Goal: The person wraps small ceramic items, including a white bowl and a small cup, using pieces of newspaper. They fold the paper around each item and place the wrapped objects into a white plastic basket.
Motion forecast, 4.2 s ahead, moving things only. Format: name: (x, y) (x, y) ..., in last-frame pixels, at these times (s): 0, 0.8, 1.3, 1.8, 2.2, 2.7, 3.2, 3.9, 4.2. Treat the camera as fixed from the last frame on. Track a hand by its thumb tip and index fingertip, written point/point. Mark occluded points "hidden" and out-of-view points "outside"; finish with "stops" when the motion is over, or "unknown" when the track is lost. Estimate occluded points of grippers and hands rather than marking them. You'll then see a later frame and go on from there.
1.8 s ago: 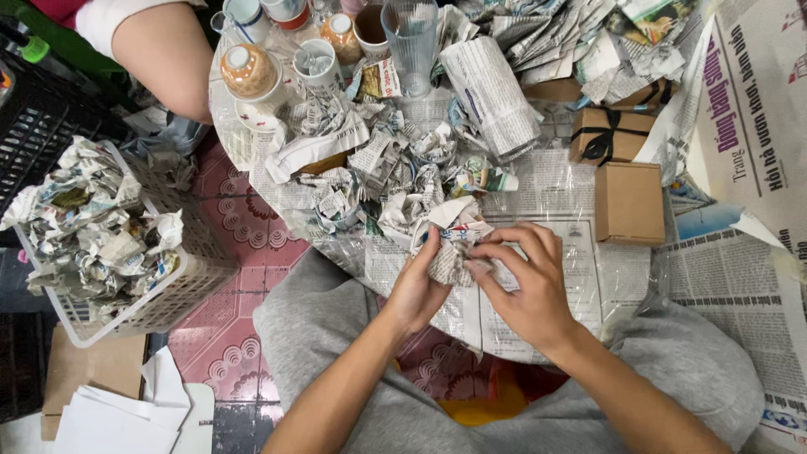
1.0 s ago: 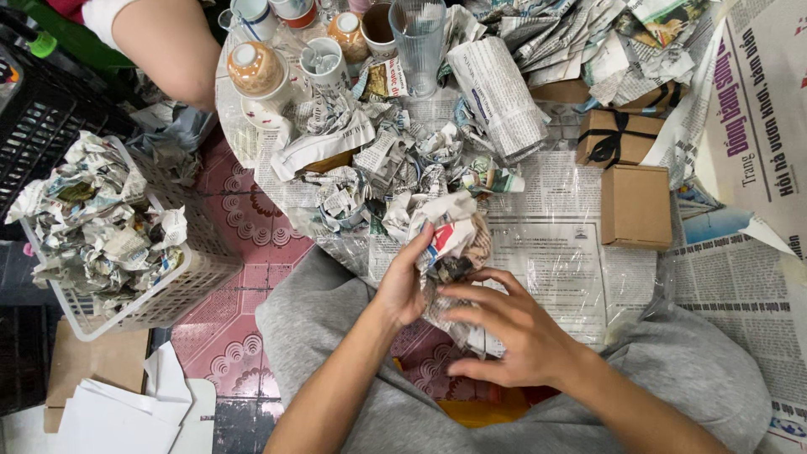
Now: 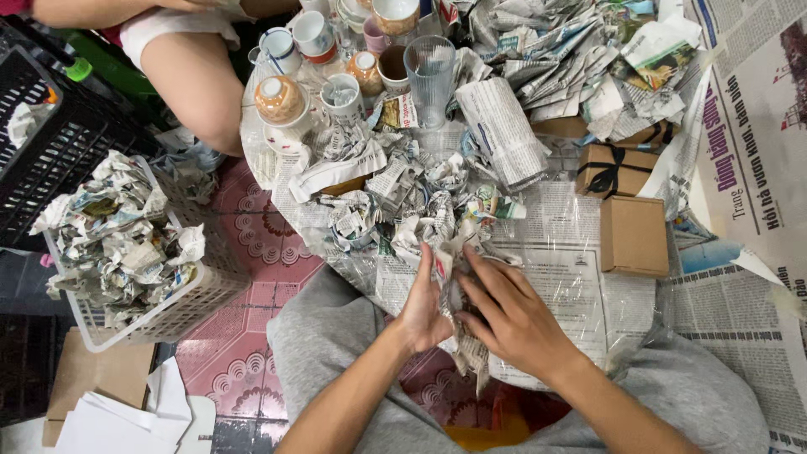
small white ceramic dish: hidden (472, 286) (480, 281) (479, 280) (523, 298) (556, 242) (550, 243) (540, 247) (553, 238)
newspaper piece with red letters and blue stripe: (456, 284) (456, 311) (452, 317) (468, 320) (477, 311) (485, 302) (476, 289) (478, 291) (486, 311)
left hand: (420, 244)/(486, 259) (419, 241)/(484, 259) (405, 239)/(484, 255) (419, 240)/(476, 259) (464, 274)/(482, 266) (469, 298)/(475, 250) (447, 261)/(451, 239) (453, 264)/(446, 253) (467, 278)/(458, 263)
right hand: (463, 322)/(463, 278) (462, 310)/(486, 247) (545, 302)/(531, 281) (517, 290)/(525, 268) (530, 279)/(527, 270) (588, 239)/(591, 242) (576, 237)/(580, 242) (556, 239)/(579, 241) (515, 306)/(515, 272)

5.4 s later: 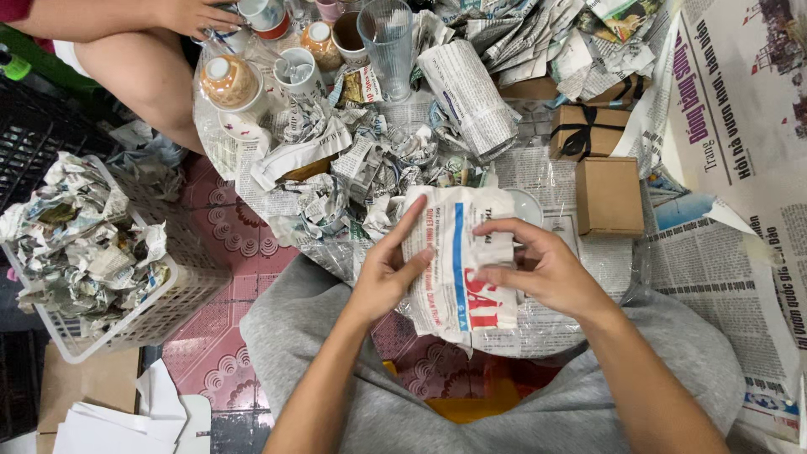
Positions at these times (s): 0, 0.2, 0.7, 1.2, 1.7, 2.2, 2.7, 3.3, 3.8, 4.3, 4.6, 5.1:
newspaper piece with red letters and blue stripe: (460, 261) (453, 249) (458, 241) (455, 220) (448, 220) (447, 231) (466, 243) (458, 232) (456, 229) (463, 241) (472, 228) (463, 230)
left hand: (431, 256)/(422, 202) (430, 250)/(437, 227) (436, 258)/(434, 213) (425, 261)/(432, 222) (421, 265)/(428, 219) (421, 275)/(429, 221) (429, 286)/(449, 235) (423, 282)/(434, 227) (436, 277)/(438, 237) (429, 280)/(435, 261) (433, 260)/(431, 240) (416, 242)/(420, 226)
right hand: (483, 277)/(475, 237) (488, 269)/(477, 235) (495, 264)/(483, 230) (523, 260)/(508, 182) (482, 296)/(491, 202) (505, 280)/(496, 216) (485, 303)/(481, 255) (473, 286)/(475, 266) (495, 250)/(494, 236) (479, 271)/(478, 262) (483, 259)/(483, 243) (491, 243)/(511, 202)

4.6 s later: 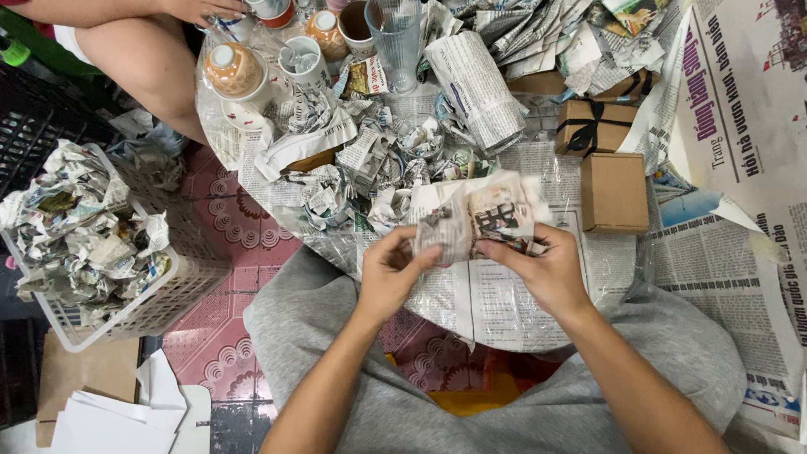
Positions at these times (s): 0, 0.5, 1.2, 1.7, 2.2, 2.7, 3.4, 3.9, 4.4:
newspaper piece with red letters and blue stripe: (477, 219) (468, 221) (476, 271) (459, 257) (464, 279) (460, 261) (468, 289) (459, 268) (457, 262)
left hand: (437, 251)/(435, 231) (419, 233)/(424, 217) (443, 271)/(450, 253) (428, 250)/(432, 228) (426, 308)/(452, 279) (443, 272)/(453, 252) (466, 299)/(480, 293) (439, 245)/(451, 253) (448, 273)/(457, 260)
right hand: (487, 251)/(488, 234) (497, 234)/(517, 194) (490, 255)/(490, 228) (488, 257)/(476, 232) (504, 262)/(483, 269) (477, 280)/(470, 244) (479, 272)/(465, 246) (485, 268)/(469, 253) (481, 268)/(471, 255)

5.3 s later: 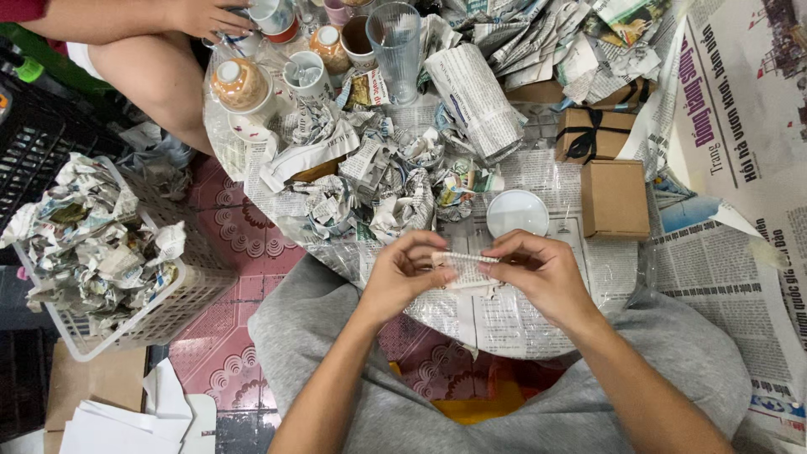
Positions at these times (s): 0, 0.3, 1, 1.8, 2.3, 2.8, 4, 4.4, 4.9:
small white ceramic dish: (517, 216) (517, 216) (517, 216) (516, 223) (540, 168) (520, 157) stops
crumpled gray newspaper bundle: (421, 150) (421, 150) (421, 150) (421, 150) (421, 150) (421, 150) (414, 142) (416, 116) (406, 109)
left hand: (445, 275)/(441, 250) (443, 267)/(448, 251) (456, 269)/(463, 255) (444, 250)/(448, 238) (435, 244)/(437, 235) (431, 239)/(433, 232) (419, 230)/(414, 219) (420, 228)/(396, 192) (437, 236)/(407, 186)
right hand: (488, 270)/(485, 261) (503, 259)/(500, 255) (498, 100)/(500, 83) (540, 214)/(538, 208) (560, 176)/(571, 161) (541, 178)/(551, 180) (429, 158)/(431, 154) (443, 153)/(430, 145) (437, 133)/(425, 125)

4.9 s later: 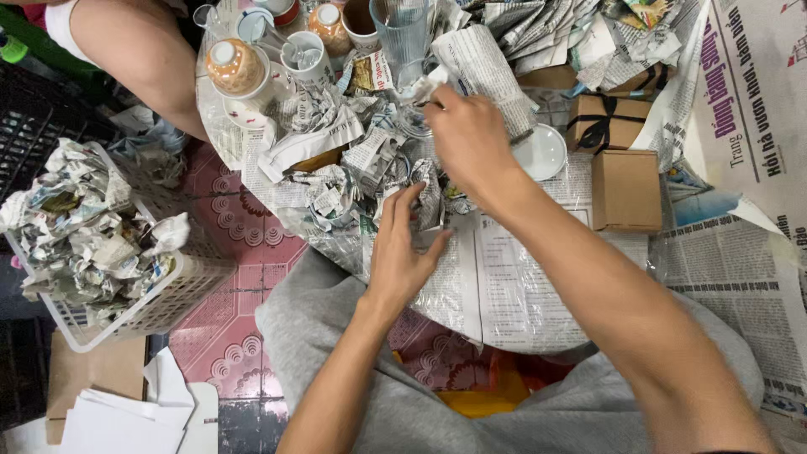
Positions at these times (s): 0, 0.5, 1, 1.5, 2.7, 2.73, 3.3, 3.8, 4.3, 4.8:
colorful newspaper piece: (488, 177) (488, 177) (474, 176) (477, 171) (489, 264) (492, 263) (504, 262) (482, 262) (478, 262) (478, 267)
crumpled gray newspaper bundle: (420, 103) (419, 120) (421, 128) stops
left hand: (449, 236)/(419, 184) (435, 234)/(420, 191) (446, 233)/(429, 187) (439, 227)/(428, 189) (481, 298)/(486, 274) (482, 301)/(488, 272) (482, 273)/(483, 242) (477, 268)/(470, 236) (444, 227)/(462, 234) (448, 234)/(453, 223)
right hand: (451, 128)/(438, 119) (428, 158)/(427, 128) (469, 197)/(461, 158) (473, 189)/(458, 156) (521, 290)/(484, 262) (523, 287)/(487, 260) (537, 235)/(514, 208) (497, 223)/(490, 233) (502, 222)/(503, 226) (500, 228)/(509, 217)

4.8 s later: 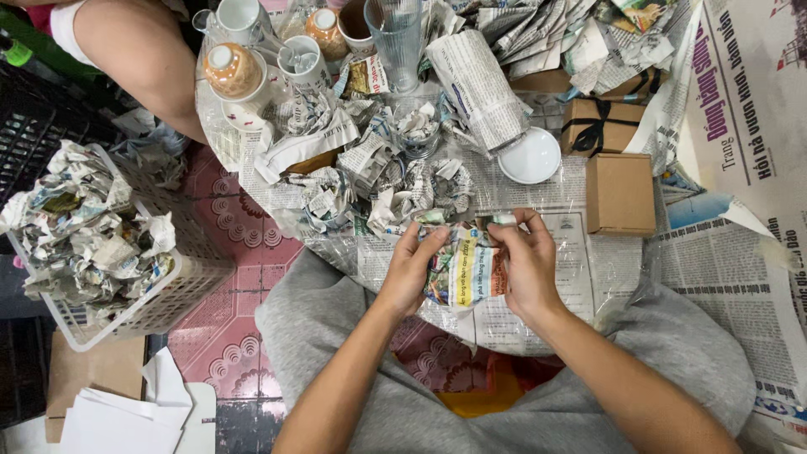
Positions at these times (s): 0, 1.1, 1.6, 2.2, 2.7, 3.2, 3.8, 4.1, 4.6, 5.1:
colorful newspaper piece: (465, 262) (476, 282) (482, 277) (484, 274) (476, 334) (482, 310) (464, 276) (447, 229) (435, 202) (455, 202)
left hand: (442, 232)/(447, 221) (474, 259)/(468, 250) (458, 239)/(468, 236) (444, 234)/(441, 241) (467, 269)/(483, 266) (437, 236)/(474, 239) (449, 268)/(439, 246) (422, 245)/(426, 229) (411, 224)/(435, 224) (440, 246)/(437, 228)
right hand: (493, 226)/(503, 215) (491, 276)/(483, 255) (491, 268)/(480, 243) (498, 278)/(480, 234) (492, 304)/(466, 257) (496, 276)/(486, 262) (486, 242)/(475, 232) (494, 260)/(466, 228) (480, 245)/(471, 227) (495, 226)/(476, 226)

